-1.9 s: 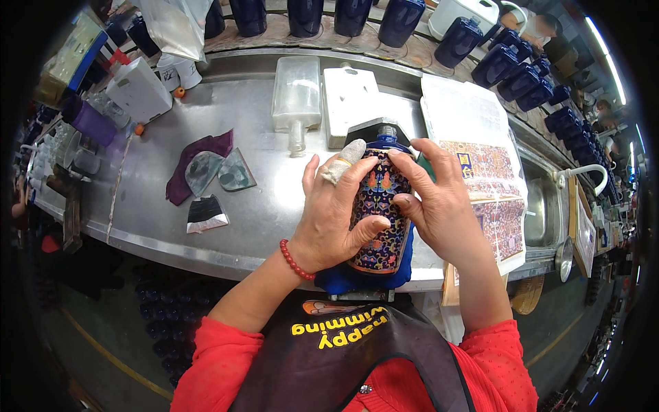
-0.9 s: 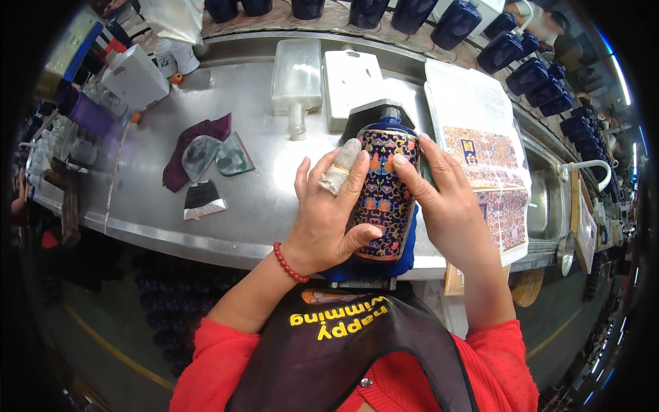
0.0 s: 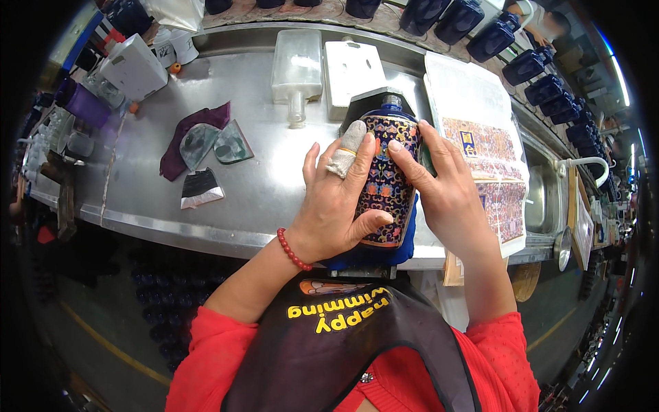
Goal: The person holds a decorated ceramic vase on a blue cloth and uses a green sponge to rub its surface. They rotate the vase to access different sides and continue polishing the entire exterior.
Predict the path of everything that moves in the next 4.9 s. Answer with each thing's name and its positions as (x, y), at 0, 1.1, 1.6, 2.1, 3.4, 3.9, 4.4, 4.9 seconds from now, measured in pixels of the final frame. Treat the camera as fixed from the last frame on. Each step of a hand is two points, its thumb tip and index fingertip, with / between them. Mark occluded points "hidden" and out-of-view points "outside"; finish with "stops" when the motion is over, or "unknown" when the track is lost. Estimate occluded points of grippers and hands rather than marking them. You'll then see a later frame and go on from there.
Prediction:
flat green scraper: hidden hidden hidden (389, 142) (442, 154) stops
left hand: (393, 228)/(369, 137) (389, 241)/(363, 149) (386, 259)/(360, 170) (392, 256)/(385, 192) (408, 209)/(388, 140) (406, 206)/(382, 140) (408, 205)/(382, 139) (410, 208)/(388, 139)
right hand: (420, 181)/(394, 146) (421, 201)/(392, 169) (421, 212)/(390, 184) (406, 154)/(399, 131) (439, 150)/(440, 137) (439, 153)/(439, 138) (439, 149)/(439, 135) (440, 147)/(439, 133)

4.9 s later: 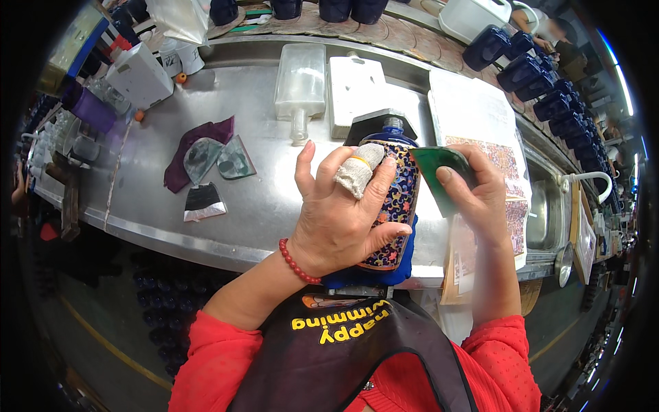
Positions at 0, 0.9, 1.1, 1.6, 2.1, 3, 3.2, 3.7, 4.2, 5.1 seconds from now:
flat green scraper: (443, 173) (429, 155) (427, 158) (426, 162) (426, 160) (425, 157) (426, 156) (426, 155) (430, 159) (427, 160)
left hand: (408, 232)/(388, 162) (401, 232)/(379, 172) (397, 228)/(376, 170) (400, 230)/(385, 167) (387, 217)/(381, 160) (381, 206)/(378, 152) (383, 209)/(381, 156) (387, 222)/(386, 168) (376, 152)/(368, 147) (380, 159)/(369, 146)
right hand: (440, 170)/(440, 156) (428, 177)/(399, 150) (426, 179)/(398, 152) (427, 182)/(398, 152) (433, 179)/(408, 143) (401, 156)/(410, 141) (402, 155)/(411, 142) (404, 153)/(410, 139) (407, 160)/(415, 142) (402, 161)/(411, 143)

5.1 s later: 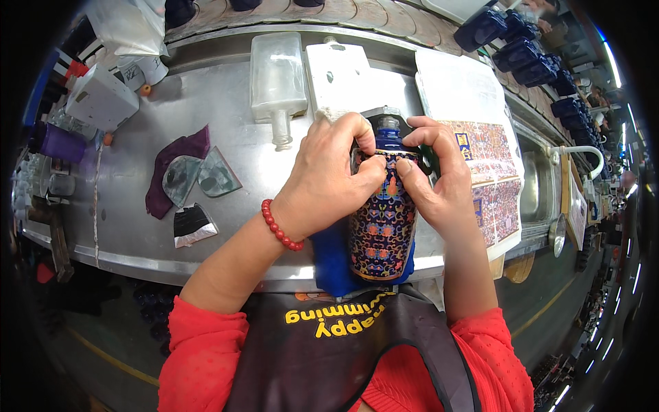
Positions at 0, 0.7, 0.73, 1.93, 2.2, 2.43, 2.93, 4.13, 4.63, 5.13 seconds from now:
left hand: (377, 164)/(363, 150) (378, 163)/(363, 150) (378, 163)/(363, 150) (377, 163)/(359, 138) (376, 162)/(359, 138) (375, 158)/(360, 139) (376, 152)/(361, 138) (378, 145)/(363, 139) (376, 193)/(369, 145) (385, 201)/(377, 147)
right hand: (401, 165)/(409, 144) (401, 166)/(409, 142) (400, 165)/(410, 142) (398, 164)/(409, 141) (400, 161)/(409, 141) (400, 158)/(410, 140) (400, 151)/(408, 141) (408, 147)/(407, 141) (407, 177)/(400, 150) (399, 183)/(397, 150)

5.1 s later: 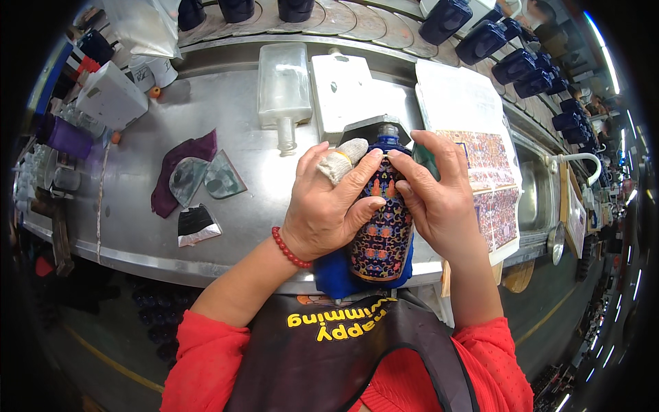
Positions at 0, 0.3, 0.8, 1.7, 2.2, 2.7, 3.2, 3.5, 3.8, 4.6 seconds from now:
flat green scraper: (425, 162) (428, 163) hidden hidden (440, 179) (425, 168) (434, 202) hidden hidden hidden
left hand: (385, 203)/(377, 153) (389, 214)/(380, 154) (395, 222)/(379, 150) (399, 228)/(386, 137) (391, 230)/(388, 154) (380, 220)/(375, 148) (388, 229)/(387, 177) (391, 236)/(386, 188) (388, 236)/(382, 191) (389, 238)/(383, 182)

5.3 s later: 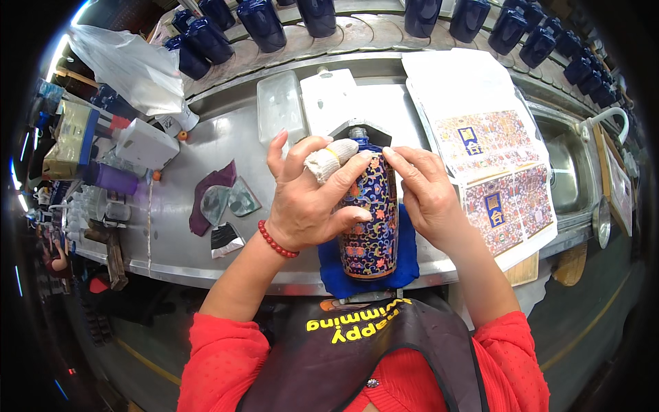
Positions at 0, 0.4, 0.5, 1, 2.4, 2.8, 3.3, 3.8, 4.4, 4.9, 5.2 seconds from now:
flat green scraper: hidden hidden hidden (373, 241) (392, 270) (393, 279) (400, 289) (385, 134) (390, 138) hidden hidden
left hand: (374, 216)/(360, 157) (370, 223)/(362, 169) (371, 230)/(365, 179) (354, 288)/(349, 240) (376, 265)/(339, 215) (372, 264)/(338, 216) (375, 267)/(345, 216) (385, 266)/(357, 223) (377, 270)/(340, 224) (355, 240)/(345, 172) (363, 215)/(356, 155)
right hand: (411, 185)/(389, 151) (422, 185)/(395, 152) (423, 183)/(398, 150) (392, 235)/(377, 228) (411, 275)/(402, 273) (408, 287)/(396, 283) (402, 287)/(397, 278) (371, 162)/(367, 149) (386, 127)/(389, 112) (412, 168)/(388, 141) (419, 172)/(389, 142)

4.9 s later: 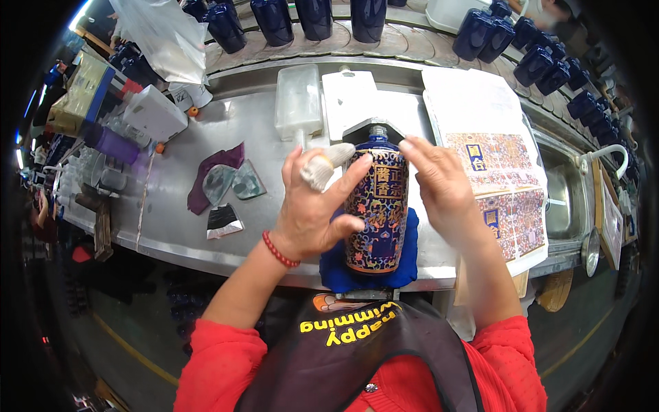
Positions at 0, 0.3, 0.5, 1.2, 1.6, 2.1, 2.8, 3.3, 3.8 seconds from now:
flat green scraper: hidden hidden hidden (372, 129) (394, 135) (417, 126) (405, 129) (390, 127) (378, 229)
left hand: (365, 233)/(361, 166) (376, 209)/(375, 151) (384, 197)/(382, 147) (384, 282)/(377, 228) (381, 272)/(368, 215) (375, 273)/(351, 213) (381, 265)/(379, 215) (388, 260)/(391, 218) (382, 268)/(346, 201)
right hand: (424, 172)/(407, 143) (429, 178)/(407, 144) (432, 173)/(423, 138) (378, 132)/(371, 111) (387, 127)/(382, 107) (403, 128)/(398, 110) (397, 135)/(389, 113) (385, 119)/(379, 99) (397, 218)/(387, 213)

